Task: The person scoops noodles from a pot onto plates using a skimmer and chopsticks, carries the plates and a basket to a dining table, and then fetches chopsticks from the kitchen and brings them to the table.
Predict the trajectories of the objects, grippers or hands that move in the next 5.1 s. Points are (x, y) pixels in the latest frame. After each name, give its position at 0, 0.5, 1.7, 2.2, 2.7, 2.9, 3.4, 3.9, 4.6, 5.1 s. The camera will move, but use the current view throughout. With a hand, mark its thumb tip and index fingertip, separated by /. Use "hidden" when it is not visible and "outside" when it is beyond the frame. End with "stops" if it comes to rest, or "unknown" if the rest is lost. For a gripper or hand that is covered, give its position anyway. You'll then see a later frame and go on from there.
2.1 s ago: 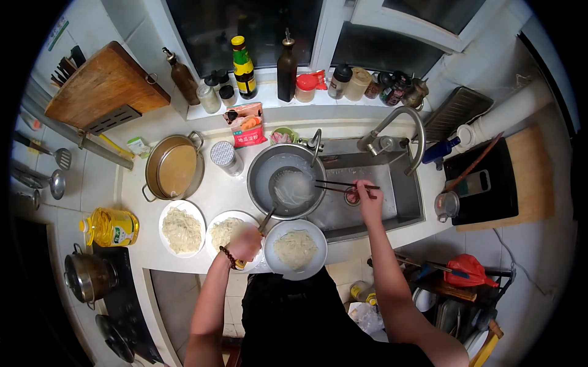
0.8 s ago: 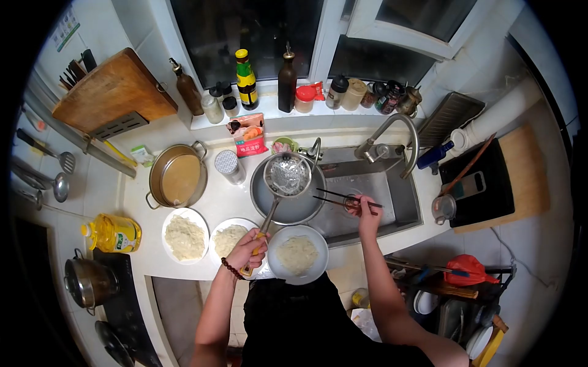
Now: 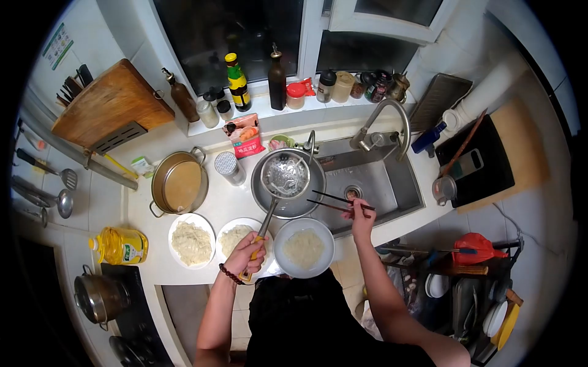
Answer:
metal skimmer with yellow handle: (274, 203) (276, 245) (271, 248) (272, 248) (274, 246) (273, 244) (274, 243) (275, 241) (256, 207) (263, 190)
pair of dark chopsticks: (341, 204) (338, 232) (330, 249) (319, 250) (314, 253) (320, 264) (318, 266) (316, 266) (342, 234) (338, 217)
left hand: (262, 242)/(266, 240) (255, 283)/(254, 280) (250, 285)/(248, 278) (253, 286)/(253, 282) (256, 283)/(255, 278) (255, 283)/(254, 277) (255, 282)/(253, 276) (257, 282)/(256, 277) (246, 244)/(244, 238) (260, 220)/(255, 216)
right hand: (357, 200)/(351, 200) (358, 231)/(350, 231) (335, 253)/(331, 252) (326, 259)/(325, 254) (323, 262)/(322, 258) (326, 266)/(324, 263) (324, 268)/(322, 266) (322, 267)/(321, 265) (356, 235)/(349, 234) (350, 215)/(345, 216)

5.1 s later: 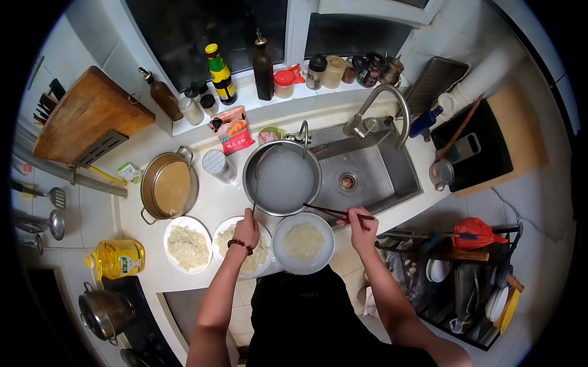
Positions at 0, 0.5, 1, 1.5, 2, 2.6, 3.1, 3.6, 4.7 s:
metal skimmer with yellow handle: (256, 188) (278, 199) (280, 199) (271, 201) (262, 206) (259, 217) (255, 205) (252, 197) (256, 190)
pair of dark chopsticks: (338, 214) (340, 211) (338, 211) (339, 208) (326, 174) (319, 174) (330, 215) (338, 206) (329, 168)
left hand: (255, 220)/(251, 216) (275, 232)/(274, 231) (274, 226)/(275, 227) (262, 233)/(266, 233) (249, 247)/(254, 245) (250, 258)/(254, 256) (256, 243)/(256, 241) (254, 228)/(250, 227) (255, 215)/(252, 212)
right hand: (351, 211)/(345, 212) (352, 208)/(346, 210) (351, 208)/(345, 209) (353, 205)/(347, 206) (340, 170)/(333, 170) (339, 171)/(330, 172) (339, 205)/(335, 210) (343, 198)/(342, 204) (335, 160)/(333, 164)

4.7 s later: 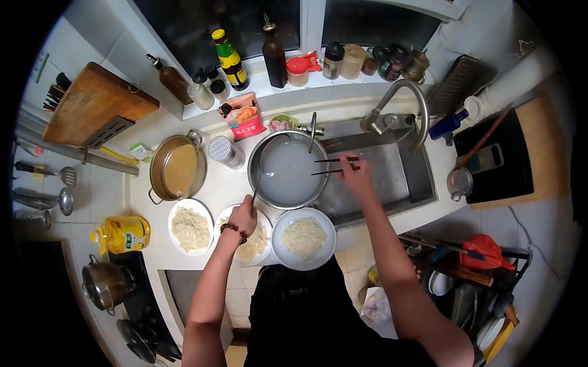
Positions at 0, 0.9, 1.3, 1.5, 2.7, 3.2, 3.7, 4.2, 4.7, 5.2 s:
metal skimmer with yellow handle: (257, 182) (279, 200) (274, 201) (270, 199) (271, 240) (268, 241) (259, 237) (249, 208) (251, 185) (251, 185)
pair of dark chopsticks: (335, 166) (335, 169) (350, 173) (351, 175) (333, 241) (329, 257) (327, 254) (339, 222) (328, 171) (308, 183)
left hand: (254, 207)/(250, 203) (265, 228)/(269, 228) (259, 231)/(264, 231) (255, 233)/(260, 232) (242, 278)/(241, 277) (238, 275)/(237, 274) (232, 270)/(230, 268) (231, 250)/(232, 247) (246, 208)/(243, 202) (241, 213)/(239, 207)
right hand: (342, 157)/(340, 162) (353, 161)/(345, 164) (372, 168)/(363, 170) (373, 171)/(364, 172) (347, 241)/(342, 240) (341, 255)/(337, 255) (340, 252)/(336, 252) (360, 221)/(352, 220) (330, 167)/(329, 168) (309, 176)/(310, 180)

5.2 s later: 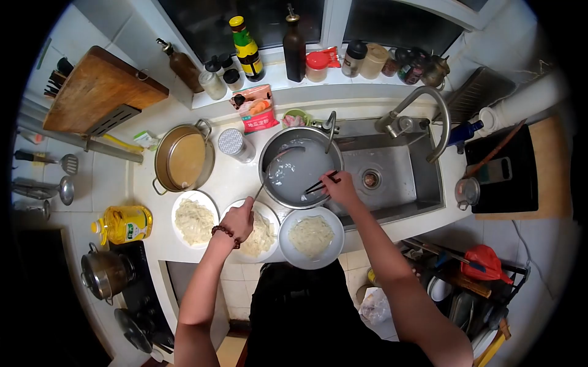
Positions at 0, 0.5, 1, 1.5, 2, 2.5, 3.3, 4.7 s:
metal skimmer with yellow handle: (264, 183) (277, 195) (286, 197) (277, 195) (290, 185) (278, 191) (284, 186) (283, 191)
pair of dark chopsticks: (322, 183) (342, 190) (360, 189) (363, 182) (360, 187) (364, 181) (322, 157) (325, 188)
left hand: (251, 212)/(250, 205) (263, 221)/(260, 221) (266, 224)/(267, 223) (262, 227)/(263, 225) (282, 211)/(283, 208) (272, 218)/(274, 217) (283, 214)/(282, 213) (273, 232)/(276, 231)
right hand: (323, 177)/(324, 181) (355, 181)/(349, 185) (377, 182)/(368, 185) (379, 177)/(371, 179) (376, 181)/(368, 183) (378, 176)/(370, 178) (328, 154)/(326, 156) (335, 187)/(329, 186)

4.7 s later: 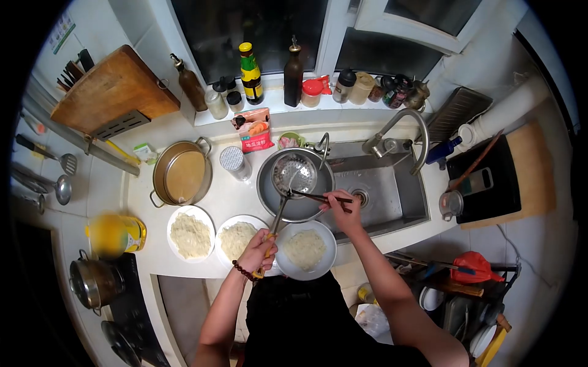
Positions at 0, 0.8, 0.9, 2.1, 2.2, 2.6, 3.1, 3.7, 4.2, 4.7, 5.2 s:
metal skimmer with yellow handle: (283, 201) (280, 206) (278, 209) (282, 241) (280, 239) (270, 217) (271, 192) (279, 193) (278, 198) stops
pair of dark chopsticks: (322, 198) (323, 205) (325, 208) (337, 257) (334, 259) (341, 255) (367, 247) (375, 232) (376, 231) (329, 251) (312, 275)
left hand: (274, 239)/(277, 238) (268, 247)/(271, 245) (265, 250)/(268, 248) (254, 288)/(255, 283) (253, 286)/(254, 281) (256, 256)/(257, 256) (266, 229)/(261, 224) (263, 230)/(256, 224) (253, 252)/(239, 244) (218, 287)/(216, 288) (258, 296)/(261, 293)
right hand: (330, 196)/(325, 197) (331, 207)/(326, 208) (332, 212)/(327, 212) (342, 269)/(341, 266) (341, 270)/(340, 268) (352, 263)/(348, 262) (383, 251)/(376, 253) (388, 228)/(383, 235) (370, 227)/(371, 233) (323, 259)/(329, 261) (271, 293)/(273, 291)

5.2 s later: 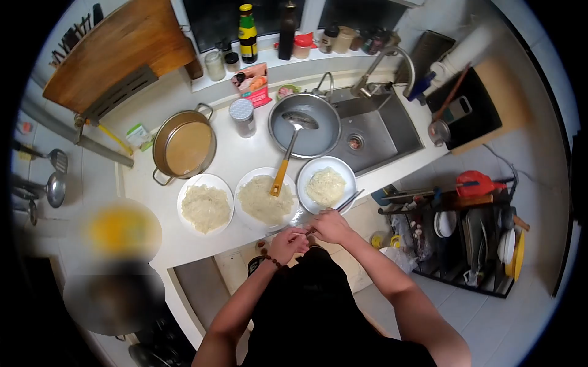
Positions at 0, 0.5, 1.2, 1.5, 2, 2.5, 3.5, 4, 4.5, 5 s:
pair of dark chopsticks: (344, 206) (338, 192) (328, 193) (328, 193) (328, 193) (328, 193) (328, 193) hidden hidden hidden
white plate of noodles: (266, 198) (266, 198) (266, 198) (266, 198) (266, 205) (267, 219) (274, 339) outside outside outside
left hand: (302, 237)/(304, 234) (319, 223)/(319, 224) (296, 230)/(295, 229) (247, 228)/(245, 228) (248, 227)/(246, 226) (252, 245)/(248, 234) (304, 352)/(286, 355) outside outside outside
right hand: (313, 230)/(315, 227) (321, 223)/(321, 220) (339, 228)/(337, 220) (301, 239)/(298, 233) (292, 225)/(294, 222) (291, 239)/(295, 229) (300, 316)/(285, 308) outside outside outside

